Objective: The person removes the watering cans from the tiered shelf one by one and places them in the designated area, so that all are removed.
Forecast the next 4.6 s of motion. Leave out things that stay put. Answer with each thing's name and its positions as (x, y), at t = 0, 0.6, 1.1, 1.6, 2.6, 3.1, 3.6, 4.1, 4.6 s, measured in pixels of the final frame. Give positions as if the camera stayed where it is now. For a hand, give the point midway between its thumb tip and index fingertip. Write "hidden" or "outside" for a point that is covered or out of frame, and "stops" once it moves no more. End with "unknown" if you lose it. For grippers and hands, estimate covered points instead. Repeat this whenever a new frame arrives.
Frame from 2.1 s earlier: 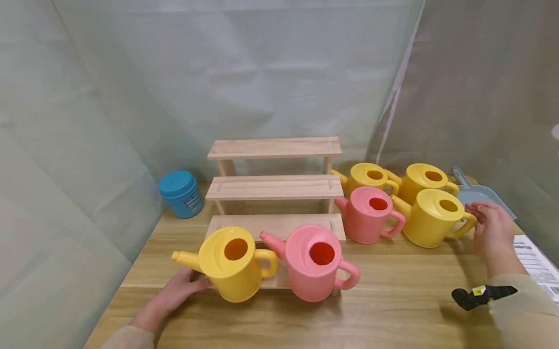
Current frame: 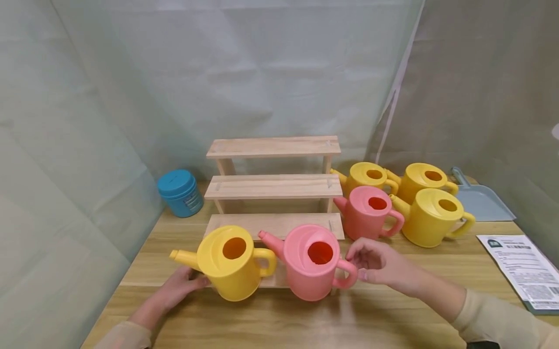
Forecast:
pink watering can: (311, 262) (312, 262) (316, 264) (330, 262) (380, 256) (390, 259) (384, 259) stops
right hand: (342, 266) (340, 268) (345, 266) (358, 254) (410, 247) (419, 251) (412, 251) (408, 250) (410, 234)

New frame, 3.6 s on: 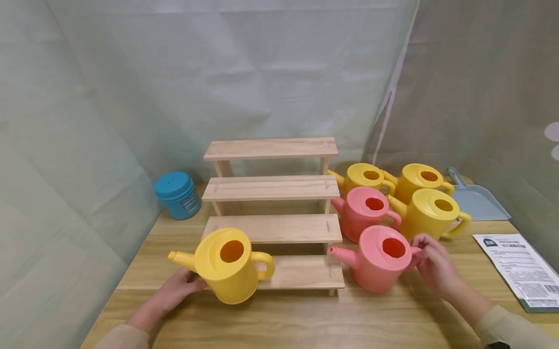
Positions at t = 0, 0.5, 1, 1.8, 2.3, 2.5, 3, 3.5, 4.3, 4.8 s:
right hand: (409, 251) (405, 250) (407, 234) (356, 206) (306, 219) (289, 226) (262, 247) (252, 257) (247, 260) (247, 257)

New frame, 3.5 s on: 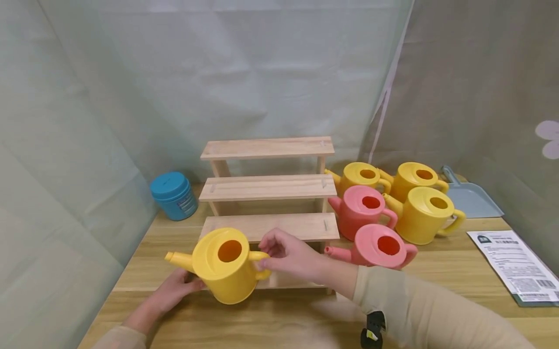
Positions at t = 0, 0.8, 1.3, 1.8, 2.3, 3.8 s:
yellow watering can: (226, 266) (226, 265) (227, 265) (241, 258) (261, 250) hidden
right hand: (250, 256) (245, 259) (245, 256) (257, 243) (280, 232) unknown

